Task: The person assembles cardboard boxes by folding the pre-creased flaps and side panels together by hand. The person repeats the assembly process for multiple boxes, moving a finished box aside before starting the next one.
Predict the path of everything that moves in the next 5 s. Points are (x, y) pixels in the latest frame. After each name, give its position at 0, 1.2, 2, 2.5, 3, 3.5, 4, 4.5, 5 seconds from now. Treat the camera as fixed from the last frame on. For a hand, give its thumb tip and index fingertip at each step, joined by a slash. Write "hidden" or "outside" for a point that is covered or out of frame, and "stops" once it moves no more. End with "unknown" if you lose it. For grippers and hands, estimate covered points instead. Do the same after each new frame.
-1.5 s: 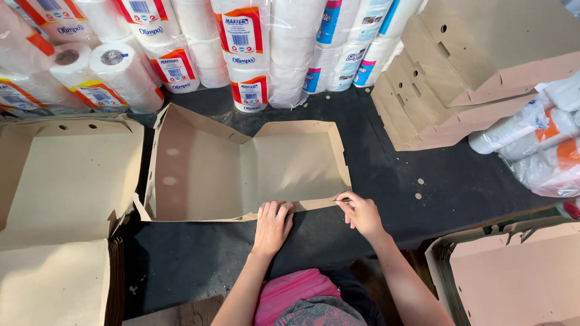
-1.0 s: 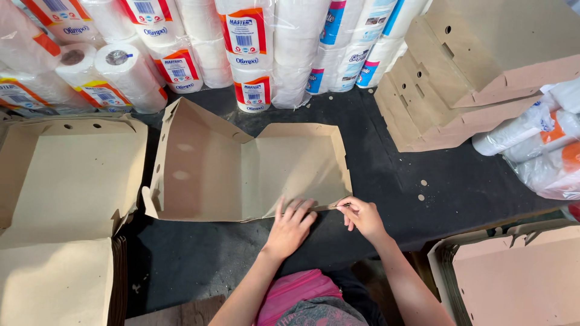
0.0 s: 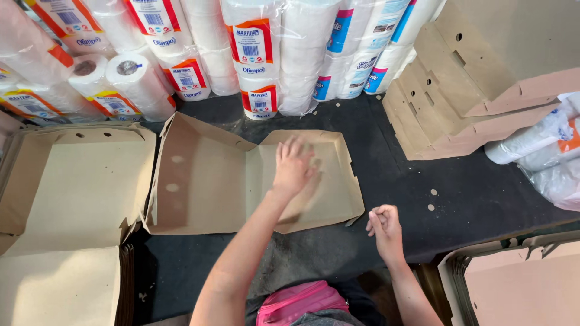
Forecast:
brown cardboard clamshell box: (254, 179) (283, 139) (268, 171) (268, 170) (262, 171) (281, 178) (282, 179) (281, 183) (287, 176)
left hand: (316, 167)/(314, 151) (212, 188)/(234, 165) (276, 209)/(281, 208) (288, 207)/(288, 206) (282, 208)/(282, 209) (206, 232)/(209, 227) (203, 231)/(206, 229) (170, 231)/(180, 223) (188, 207)/(181, 199)
right hand: (372, 213)/(376, 213) (304, 252)/(306, 238) (328, 206)/(320, 207) (328, 203)/(321, 211) (333, 203)/(329, 213) (325, 210)/(322, 206) (248, 229)/(251, 225) (254, 262)/(253, 254) (357, 219)/(361, 208)

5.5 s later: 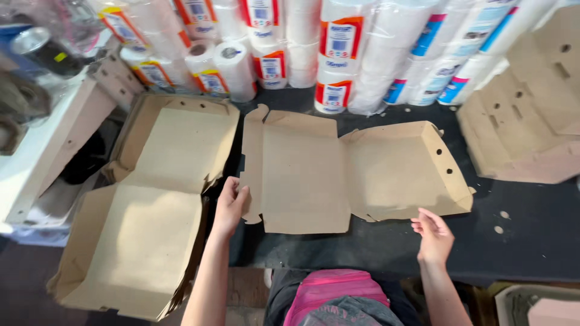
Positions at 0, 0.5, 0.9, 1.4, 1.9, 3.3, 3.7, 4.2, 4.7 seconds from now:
brown cardboard clamshell box: (344, 174) (242, 210) (153, 223) (135, 222) (117, 215) (156, 195) stops
brown cardboard clamshell box with a white scrap inside: (553, 68) (553, 68) (553, 68) (553, 68) (553, 68) (553, 68) (553, 68) (553, 68) outside
left hand: (242, 189)/(242, 189) (135, 314)/(136, 318) outside outside (139, 313)/(147, 316) (174, 299)/(160, 299) (301, 212)/(300, 203) (358, 207)/(357, 201) (353, 205)/(356, 202)
right hand: (418, 213)/(419, 207) (357, 196)/(359, 197) (265, 153)/(263, 154) (217, 176)/(222, 159) (189, 230)/(193, 194) (269, 239)/(262, 231) (397, 233)/(392, 228) outside outside

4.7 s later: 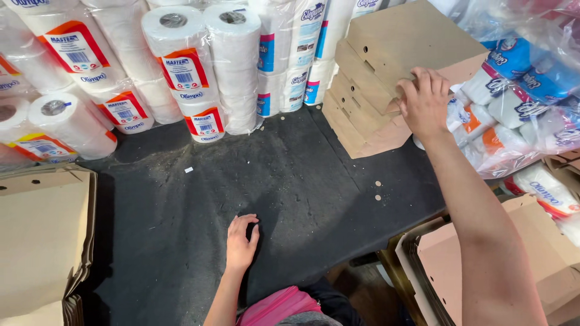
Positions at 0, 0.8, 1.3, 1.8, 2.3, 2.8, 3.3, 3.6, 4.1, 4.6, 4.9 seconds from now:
brown cardboard clamshell box with a white scrap inside: (415, 47) (254, 168) (239, 194) (234, 186) (225, 181) (229, 187) (229, 188) (228, 193) stops
left hand: (255, 226)/(257, 221) (250, 229)/(233, 215) (241, 226)/(225, 204) (242, 224)/(229, 208) (213, 232)/(188, 211) (194, 236)/(173, 208) (194, 242)/(173, 217) (189, 240)/(180, 234) (180, 237)/(183, 248) (194, 248)/(192, 254) (169, 233)/(172, 241)
right hand: (405, 96)/(402, 84) (308, 188)/(311, 169) (287, 188)/(285, 169) (279, 167)/(268, 153) (277, 187)/(278, 180) (279, 191)/(284, 189) (293, 170)/(285, 177) (306, 174)/(294, 191) (312, 183)/(302, 200) (283, 200)/(289, 210) (280, 205)/(291, 215)

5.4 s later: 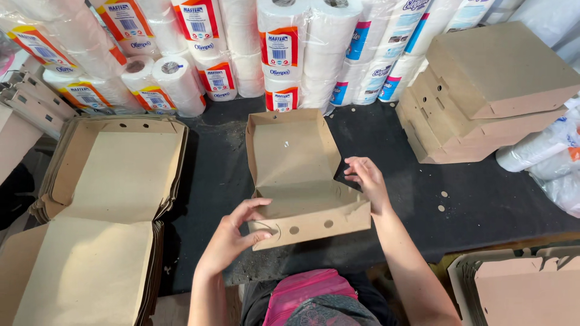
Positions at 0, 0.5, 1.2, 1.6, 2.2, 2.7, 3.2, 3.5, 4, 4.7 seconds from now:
brown cardboard clamshell box with a white scrap inside: (299, 181) (300, 189) (331, 165) (318, 171) (315, 167) (316, 168) (311, 173) (282, 172) stops
left hand: (271, 234)/(267, 211) (270, 268)/(272, 265) (323, 238)/(324, 231) (293, 227)/(296, 220) (309, 226)/(306, 214) (307, 223)/(306, 210) (279, 218)/(287, 207) (251, 218)/(261, 207) (306, 222)/(310, 214) (304, 221)/(308, 213)
right hand: (360, 163)/(353, 171) (334, 165)/(336, 167) (363, 197)/(365, 198) (324, 213)/(331, 208) (315, 218)/(312, 212) (321, 215)/(317, 214) (357, 218)/(366, 198) (334, 208)/(334, 207) (359, 209)/(357, 203) (367, 206)/(366, 204)

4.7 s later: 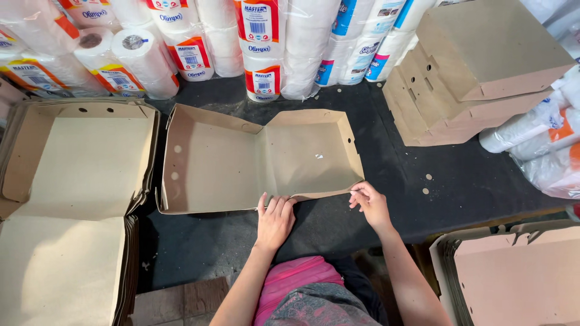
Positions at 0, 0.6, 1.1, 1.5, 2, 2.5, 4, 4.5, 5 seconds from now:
brown cardboard clamshell box with a white scrap inside: (265, 161) (267, 163) (264, 164) (270, 164) (295, 132) (272, 148) (277, 155) (281, 156) (281, 158)
left hand: (290, 209)/(294, 201) (290, 211)/(294, 204) (289, 136)/(296, 135) (287, 121)/(289, 117) (259, 89)/(256, 72) (207, 168)/(210, 152) (293, 194)/(294, 192) (229, 208)/(231, 208) (194, 204)/(197, 204)
right hand: (354, 191)/(353, 189) (380, 183)/(377, 183) (340, 208)/(325, 203) (356, 211)/(342, 209) (345, 204)/(332, 208) (293, 233)/(291, 230) (344, 193)/(355, 196) (331, 203)/(329, 195) (255, 197)/(255, 201)

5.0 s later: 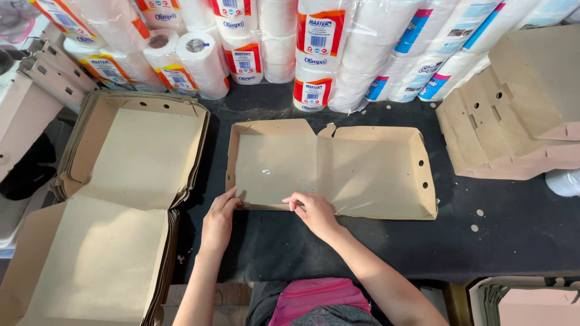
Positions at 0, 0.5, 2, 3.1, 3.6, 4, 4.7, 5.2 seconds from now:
brown cardboard clamshell box with a white scrap inside: (324, 170) (323, 172) (321, 173) (322, 173) (241, 201) (109, 240) (91, 232) (98, 230)
left hand: (234, 204)/(237, 205) (226, 209)/(231, 209) (221, 204)/(217, 189) (229, 180)/(228, 171) (104, 299)/(98, 277) outside outside outside
right hand: (293, 207)/(293, 211) (287, 207)/(289, 212) (361, 188)/(370, 175) (394, 232)/(389, 220) (373, 218)/(356, 205) (233, 190)/(225, 173) (182, 227)/(168, 223) (233, 252)/(220, 249)

